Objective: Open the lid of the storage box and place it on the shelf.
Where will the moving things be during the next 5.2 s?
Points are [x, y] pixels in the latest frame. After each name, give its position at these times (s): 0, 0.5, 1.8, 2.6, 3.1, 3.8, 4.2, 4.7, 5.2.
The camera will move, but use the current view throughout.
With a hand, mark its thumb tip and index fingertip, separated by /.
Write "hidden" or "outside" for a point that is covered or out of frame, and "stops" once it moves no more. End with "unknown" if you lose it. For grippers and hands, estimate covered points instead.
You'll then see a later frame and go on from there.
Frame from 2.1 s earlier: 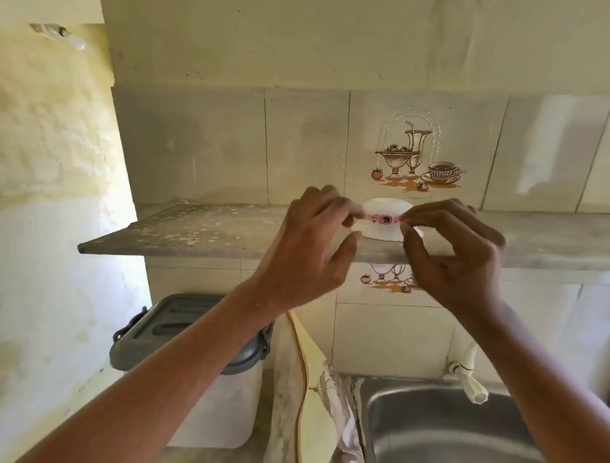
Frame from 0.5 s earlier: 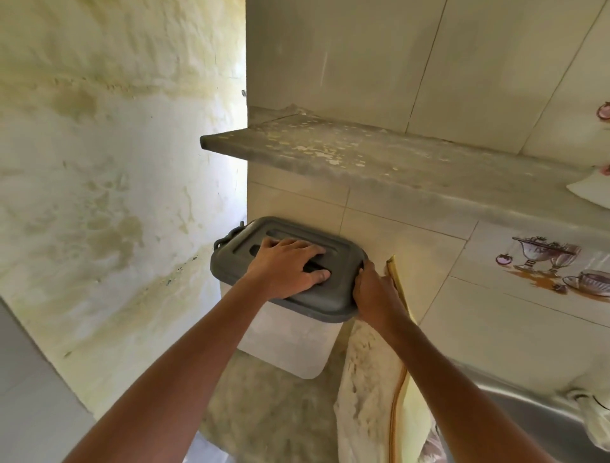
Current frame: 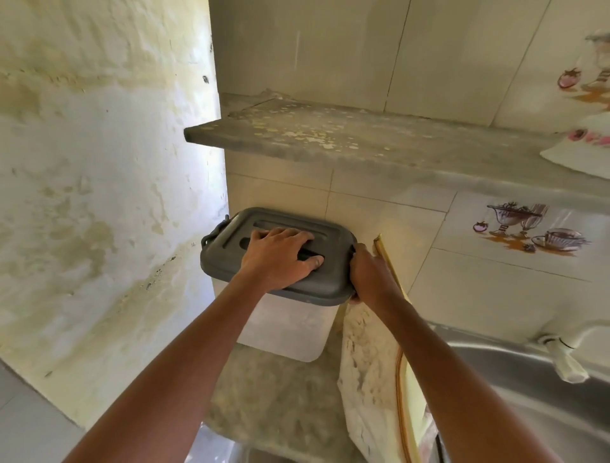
left hand: [321, 254]/[311, 233] [321, 254]/[309, 232] [327, 258]/[315, 240] [249, 224]/[237, 221] [232, 220]/[227, 229] [229, 220]/[224, 229] [218, 227]/[216, 239] [207, 264]/[208, 270] [217, 280]/[226, 245]
right hand: [356, 253]/[349, 257] [359, 258]/[353, 257] [355, 250]/[345, 257] [331, 246]/[330, 243] [332, 248]/[331, 243] [333, 244]/[331, 243] [332, 244]/[330, 243] [331, 244]/[329, 242] [348, 245]/[365, 250]

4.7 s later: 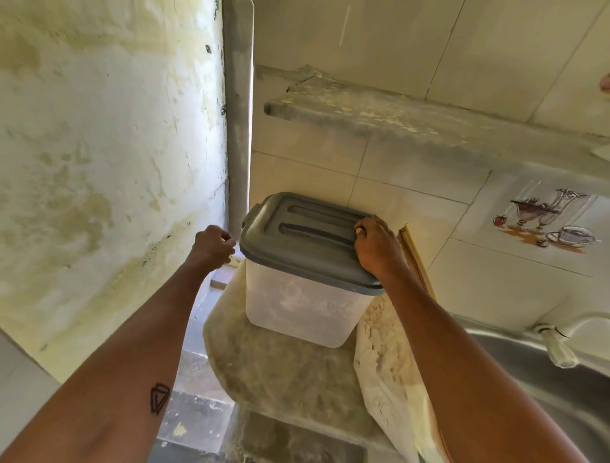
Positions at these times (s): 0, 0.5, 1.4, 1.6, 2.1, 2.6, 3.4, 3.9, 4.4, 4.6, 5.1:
dark grey plastic box lid: [313, 241] [315, 239] [317, 238] [314, 229] [270, 215] [176, 196] [302, 79] [392, 88] [416, 97] [413, 104] [418, 104]
left hand: [230, 244]/[232, 250] [247, 260]/[255, 225] [263, 267]/[260, 226] [260, 264]/[257, 218] [214, 287]/[199, 205] [144, 311]/[110, 211] [201, 171]/[178, 85] [320, 102]/[299, 44] [354, 104]/[331, 60] [355, 116]/[329, 63] [342, 86]/[330, 71]
right hand: [360, 230]/[357, 228] [382, 232]/[395, 238] [383, 244]/[389, 233] [374, 235]/[382, 221] [318, 207]/[321, 197] [192, 190]/[198, 181] [420, 22]/[436, 19] [557, 34]/[541, 67] [564, 122]/[535, 99] [552, 146]/[517, 109] [503, 137]/[524, 99]

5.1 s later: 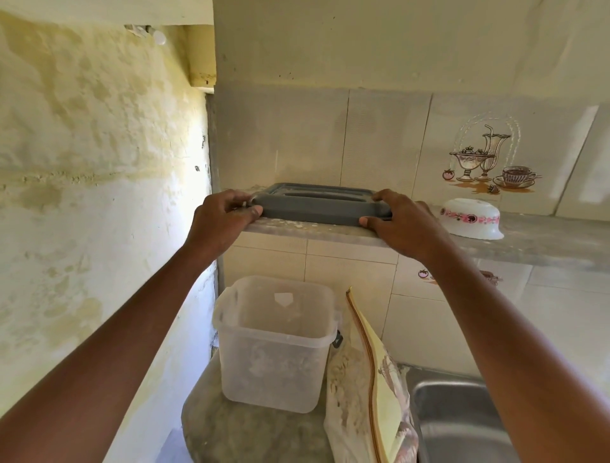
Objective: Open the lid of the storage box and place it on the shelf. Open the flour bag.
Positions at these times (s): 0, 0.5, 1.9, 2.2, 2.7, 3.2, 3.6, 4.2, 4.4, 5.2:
yellow zippered flour bag: [370, 387] [370, 387] [373, 390] [371, 382] [367, 370] [365, 367] [365, 366] [364, 368] [367, 378] [377, 408]
left hand: [259, 205]/[254, 196] [248, 269]/[252, 267] [350, 293]/[348, 280] [351, 289]/[355, 288] [344, 289]/[347, 288] [341, 284]/[339, 289] [337, 301]/[342, 296] [341, 298]/[344, 299] [345, 301]/[350, 305] [350, 331]/[356, 333]
right hand: [359, 221]/[370, 198] [365, 278]/[359, 266] [353, 324]/[351, 301] [364, 324]/[358, 305] [351, 303]/[349, 294] [357, 296]/[352, 300] [357, 294]/[358, 295] [351, 289]/[354, 304] [353, 288]/[357, 305] [356, 324]/[365, 337]

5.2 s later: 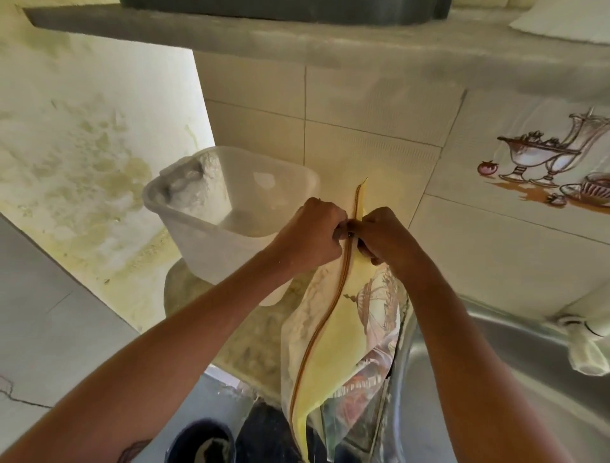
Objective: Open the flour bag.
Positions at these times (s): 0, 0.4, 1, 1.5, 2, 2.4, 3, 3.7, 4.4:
yellow zippered flour bag: [341, 329] [337, 330] [331, 328] [318, 343] [320, 347] [339, 353] [348, 337] [337, 310] [355, 299]
left hand: [331, 235]/[339, 239] [321, 261]/[332, 268] [307, 301]/[312, 310] [289, 322]/[295, 332] [274, 377]/[276, 388] [301, 367]/[291, 370] [336, 333]/[350, 312] [323, 260]/[332, 261] [331, 196]/[341, 204]
right hand: [348, 226]/[354, 245] [334, 253]/[349, 276] [343, 255]/[350, 278] [311, 291]/[334, 326] [332, 282]/[338, 307] [331, 278]/[348, 316] [374, 289]/[384, 273] [405, 284]/[366, 267] [476, 273]/[439, 260]

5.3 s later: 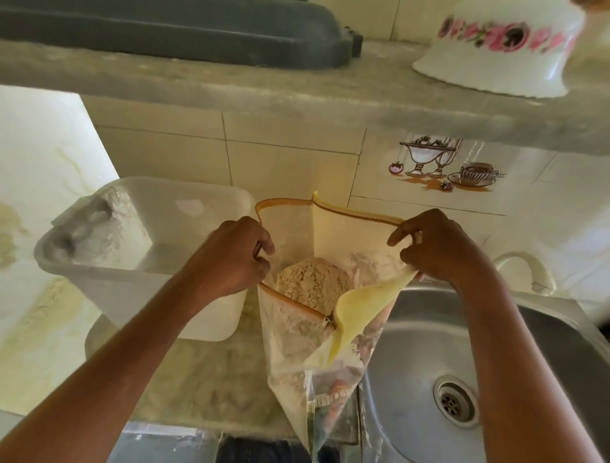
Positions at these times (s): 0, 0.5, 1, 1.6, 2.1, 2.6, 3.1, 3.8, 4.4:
yellow zippered flour bag: [324, 315] [326, 329] [335, 334] [322, 326] [320, 320] [322, 327] stops
left hand: [263, 262]/[272, 251] [309, 281]/[308, 270] [311, 304]/[314, 300] [310, 270]/[303, 285] [288, 227]/[289, 204] [235, 222]/[236, 227] [201, 284]/[174, 287] [211, 276]/[208, 264] [418, 291]/[405, 262]
right hand: [412, 257]/[392, 247] [378, 264]/[382, 245] [363, 328]/[346, 310] [333, 313]/[335, 295] [385, 233]/[372, 228] [331, 255]/[334, 231] [275, 262]/[278, 236] [279, 276]/[286, 254] [529, 270]/[532, 245]

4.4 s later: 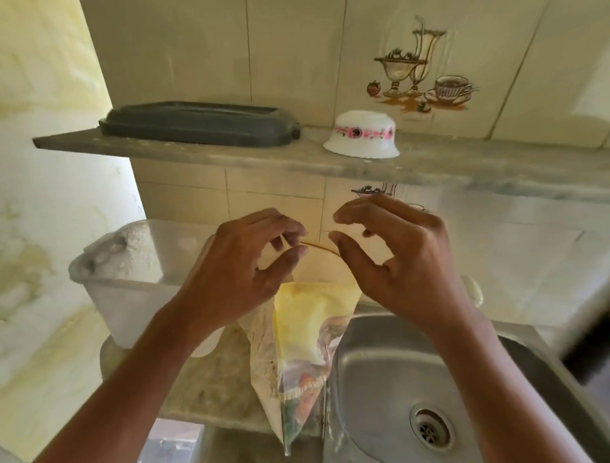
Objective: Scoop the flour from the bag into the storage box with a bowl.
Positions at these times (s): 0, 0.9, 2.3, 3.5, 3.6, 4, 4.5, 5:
yellow zippered flour bag: [297, 344] [297, 344] [297, 344] [297, 344] [297, 344] [297, 344] [294, 330] [294, 338]
white bowl with pink flowers: [363, 135] [358, 136] [376, 127] [263, 247] [269, 252] [311, 271] [286, 291] hidden
left hand: [304, 248]/[302, 237] [336, 192]/[338, 182] [327, 241]/[327, 227] [237, 249]/[236, 254] [244, 252]/[244, 256] [260, 302]/[274, 267] [239, 307]/[246, 307] [231, 295]/[237, 268]
right hand: [342, 229]/[343, 219] [360, 146]/[386, 107] [350, 125]/[397, 72] [244, 274]/[246, 216] [241, 265]/[255, 226] [291, 273]/[301, 264] [282, 286]/[285, 277] [277, 299]/[275, 294]

